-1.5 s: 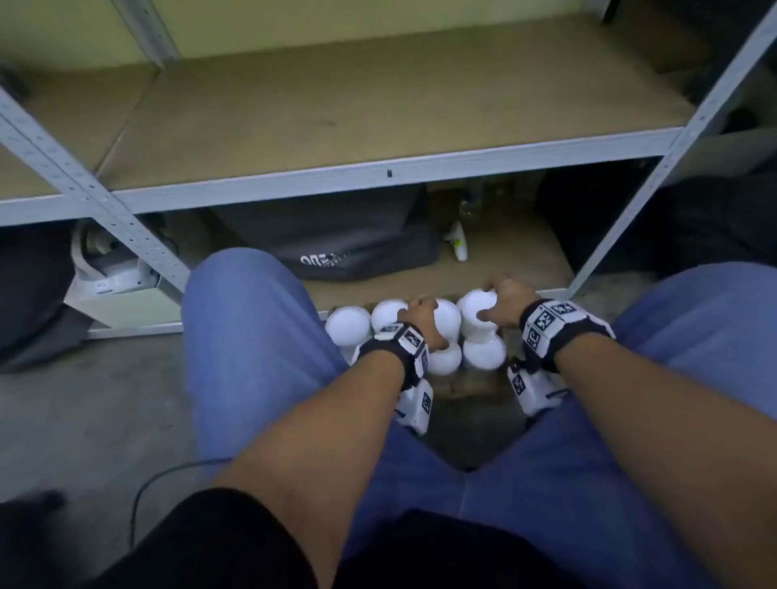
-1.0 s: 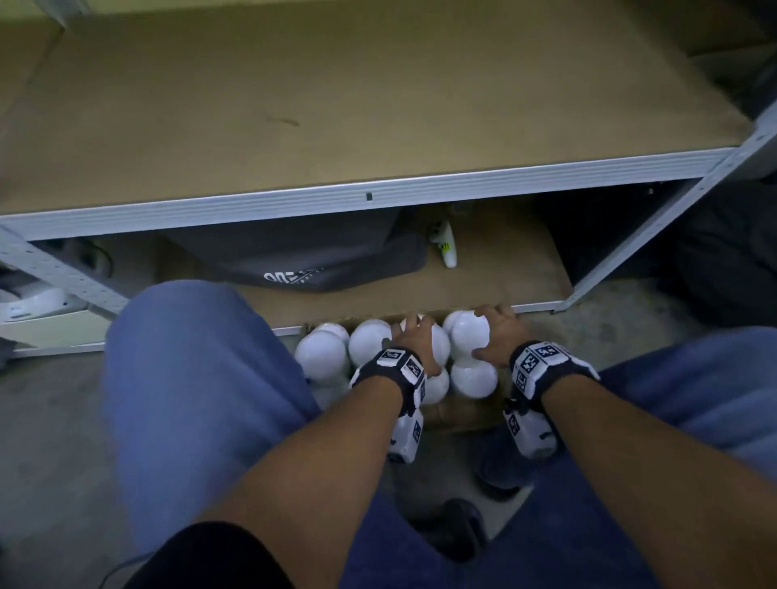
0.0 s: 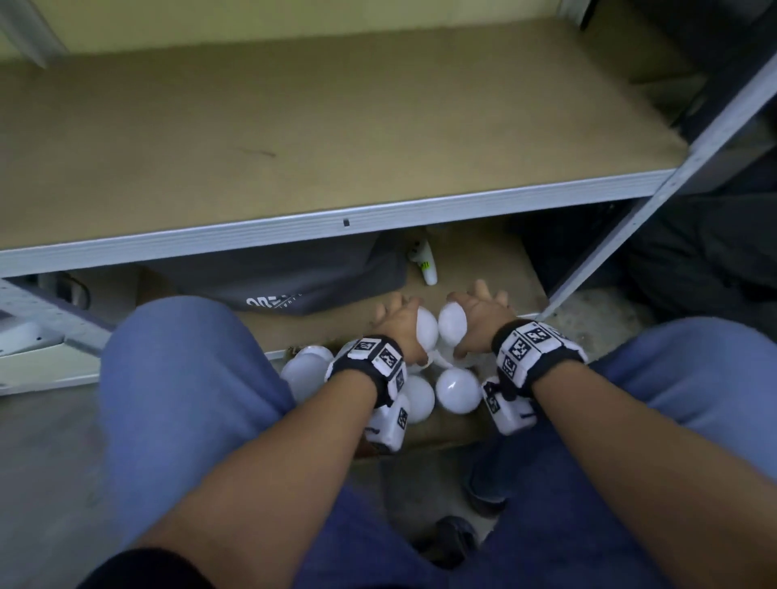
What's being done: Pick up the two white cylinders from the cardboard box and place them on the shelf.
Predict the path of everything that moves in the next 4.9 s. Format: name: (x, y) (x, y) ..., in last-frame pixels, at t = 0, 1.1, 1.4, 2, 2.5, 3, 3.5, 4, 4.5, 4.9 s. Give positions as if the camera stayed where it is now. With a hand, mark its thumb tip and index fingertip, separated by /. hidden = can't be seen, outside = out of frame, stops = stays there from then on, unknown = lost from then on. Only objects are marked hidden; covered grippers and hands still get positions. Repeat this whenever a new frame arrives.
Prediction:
white cylinder: (419, 333) (395, 149) (398, 149) (399, 146) (416, 120) (437, 70) (444, 36) (445, 19) (439, 5) (429, 14)
white cylinder: (458, 328) (470, 139) (467, 141) (466, 142) (478, 116) (486, 64) (484, 27) (483, 15) (484, 5) (489, 12)
left hand: (429, 365)/(422, 309) (423, 149)/(406, 101) (419, 151)/(400, 107) (390, 135)/(401, 119) (405, 100)/(418, 91) (429, 48)/(438, 44) (437, 15)/(445, 14) outside outside (407, 57)/(407, 30)
right hand: (457, 357)/(449, 301) (452, 142)/(466, 96) (448, 141)/(461, 100) (487, 130)/(468, 116) (499, 100)/(483, 88) (508, 49)/(494, 43) (505, 3)/(495, 3) outside (483, 10)/outside (470, 84)/(465, 77)

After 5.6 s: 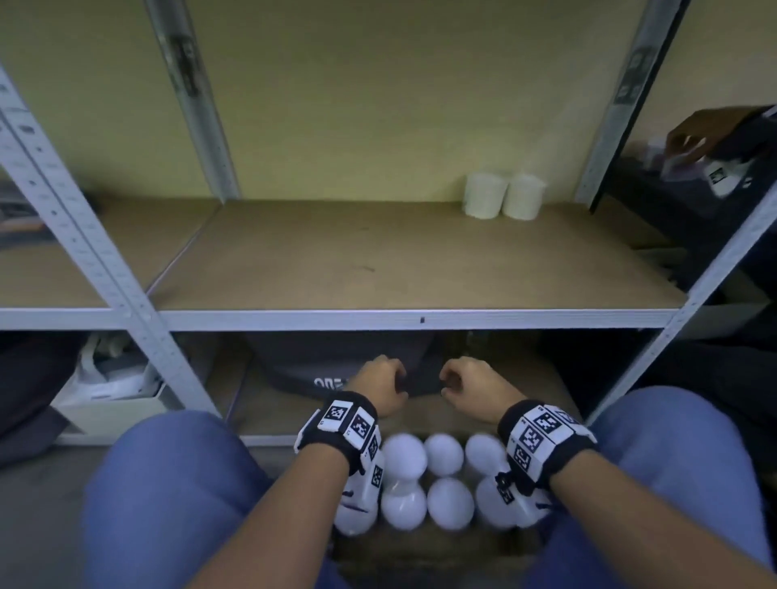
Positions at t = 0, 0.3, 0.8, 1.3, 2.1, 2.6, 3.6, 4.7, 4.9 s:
white cylinder: (372, 447) (372, 447) (360, 446) (360, 448) (395, 351) (417, 270) (423, 256) (412, 220) (411, 207)
white cylinder: (403, 459) (403, 459) (403, 461) (403, 457) (443, 371) (466, 283) (468, 264) (451, 227) (446, 213)
left hand: (408, 394)/(405, 375) (383, 435)/(378, 411) (379, 482)/(364, 432) (374, 480)/(365, 429) (409, 371)/(405, 314) (434, 277)/(417, 240) (425, 260)/(425, 248) (405, 224)/(415, 221) (404, 212)/(413, 209)
right hand: (445, 390)/(440, 379) (430, 425)/(431, 412) (396, 474)/(395, 428) (394, 475)/(393, 428) (436, 386)/(428, 337) (456, 294)/(450, 248) (478, 264)/(472, 248) (466, 225)/(455, 223) (461, 210)/(450, 208)

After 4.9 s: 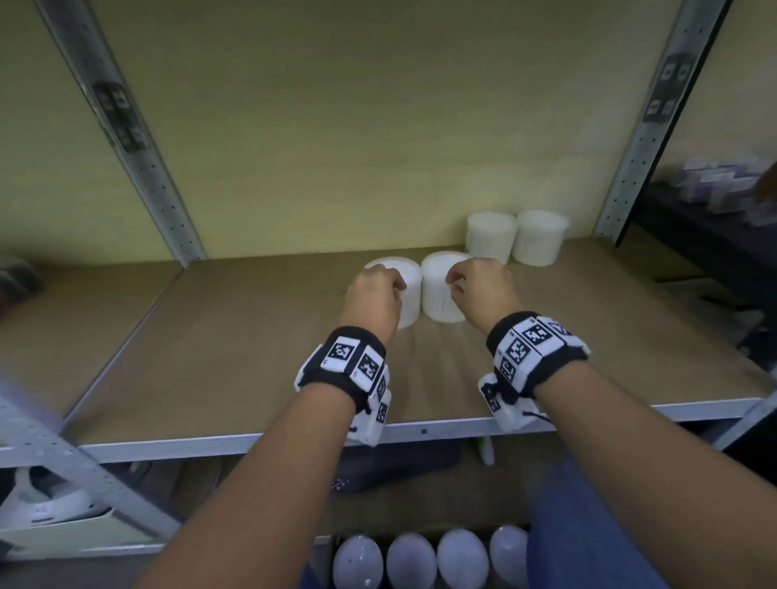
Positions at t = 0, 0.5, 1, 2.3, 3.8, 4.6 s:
white cylinder: (398, 290) (398, 259) (401, 243) (392, 245) stops
white cylinder: (444, 287) (435, 254) (434, 240) (440, 240) stops
white cylinder: outside outside outside outside outside (480, 558)
white cylinder: outside outside outside outside outside (527, 560)
left hand: (391, 288)/(402, 282) (388, 254)/(398, 251) (389, 243)/(398, 237) (480, 497)/(470, 459) outside outside/(481, 510)
right hand: (463, 280)/(449, 275) (454, 247)/(441, 245) (450, 232)/(440, 230) (531, 499)/(525, 476) outside (522, 581)/(502, 502)

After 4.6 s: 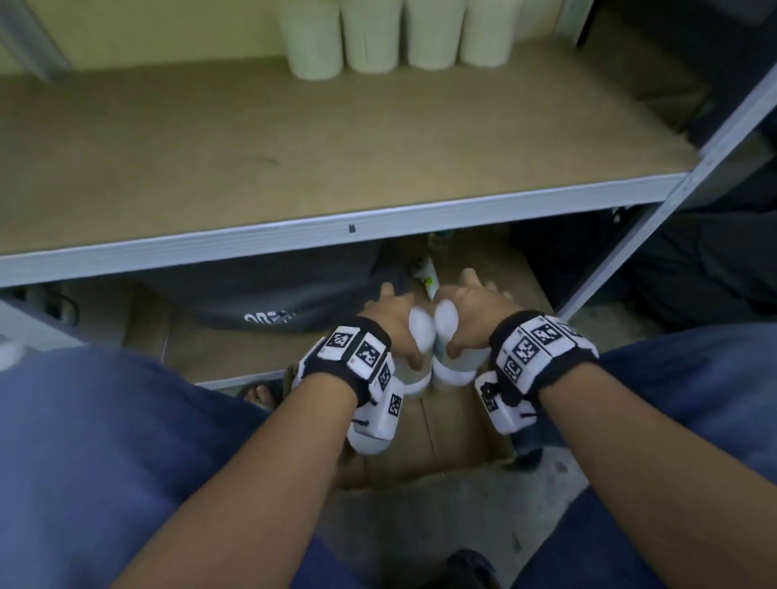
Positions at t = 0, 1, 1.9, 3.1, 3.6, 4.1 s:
white cylinder: (413, 344) (287, 125) (280, 128) (187, 74) (178, 51) (193, 44)
white cylinder: (454, 338) (364, 124) (361, 126) (234, 58) (224, 42) (235, 37)
left hand: (420, 372)/(417, 313) (319, 153)/(303, 103) (293, 142)/(302, 127) (180, 63)/(184, 56) (172, 32)/(173, 24) (182, 27)/(187, 22)
right hand: (449, 357)/(437, 304) (349, 152)/(347, 100) (392, 148)/(366, 124) (261, 53)/(235, 44) (247, 30)/(223, 18) (256, 24)/(232, 10)

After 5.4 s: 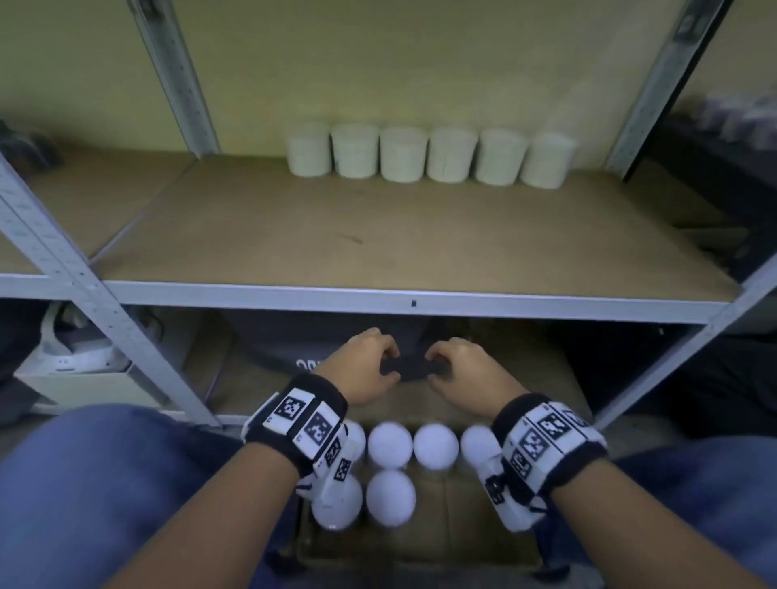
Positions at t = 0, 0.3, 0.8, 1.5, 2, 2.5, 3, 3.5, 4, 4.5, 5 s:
white cylinder: (336, 504) (336, 504) (344, 503) (359, 492) (410, 437) (436, 352) (433, 236) (433, 236) (444, 234) (499, 214) (516, 188)
white cylinder: (391, 498) (391, 498) (385, 499) (396, 493) (448, 431) (501, 341) (498, 228) (495, 236) (506, 235) (555, 213) (564, 187)
left hand: (398, 372)/(398, 355) (374, 438)/(369, 432) (362, 526)/(354, 498) (379, 502)/(371, 459) (421, 462)/(416, 407) (456, 366)/(461, 302) (460, 235)/(451, 195) (457, 225)/(449, 200) (447, 221)/(455, 210) (509, 198)/(510, 188) (527, 172)/(527, 163)
right hand: (429, 378)/(424, 359) (405, 443)/(403, 424) (377, 514)/(382, 471) (382, 506)/(390, 467) (454, 464)/(438, 401) (503, 372)/(478, 289) (484, 239)/(491, 185) (484, 227)/(493, 205) (518, 226)/(507, 213) (564, 203)/(562, 188) (573, 175)/(571, 166)

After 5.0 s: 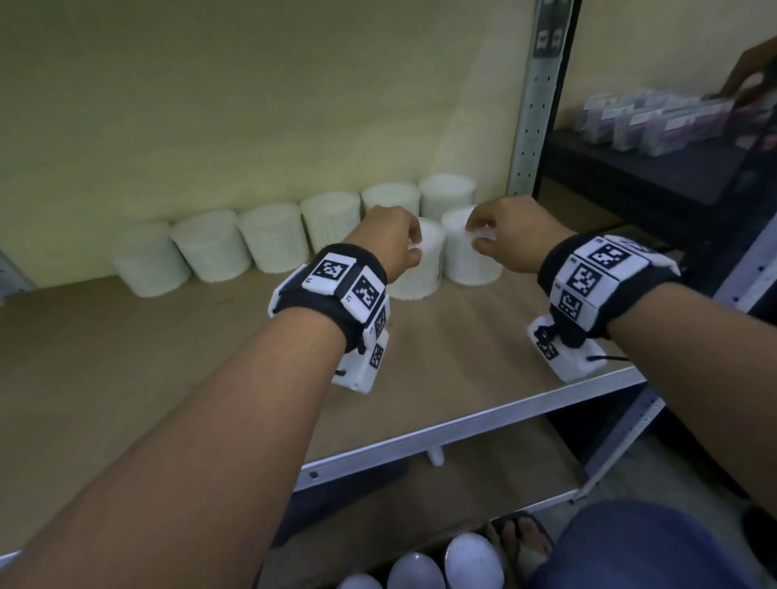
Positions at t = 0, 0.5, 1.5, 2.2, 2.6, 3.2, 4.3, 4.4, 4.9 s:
white cylinder: (416, 259) (420, 246) (410, 242) stops
white cylinder: (415, 573) (415, 573) (415, 573) (415, 573) (415, 573) (420, 586) (424, 586) (425, 580) (413, 538)
white cylinder: (474, 562) (474, 562) (474, 562) (474, 562) (474, 562) (470, 568) (473, 569) (471, 561) (465, 535)
left hand: (420, 246)/(417, 232) (420, 232)/(417, 221) (421, 275)/(411, 242) (434, 528)/(426, 501) outside/(398, 557) outside/(418, 558) outside/(425, 555) outside/(424, 553) outside/(412, 522)
right hand: (475, 237)/(470, 223) (474, 226)/(468, 213) (487, 269)/(476, 243) (492, 495)/(482, 463) (491, 554)/(483, 521) (475, 587)/(467, 540) outside/(456, 547) outside/(454, 542) outside/(447, 517)

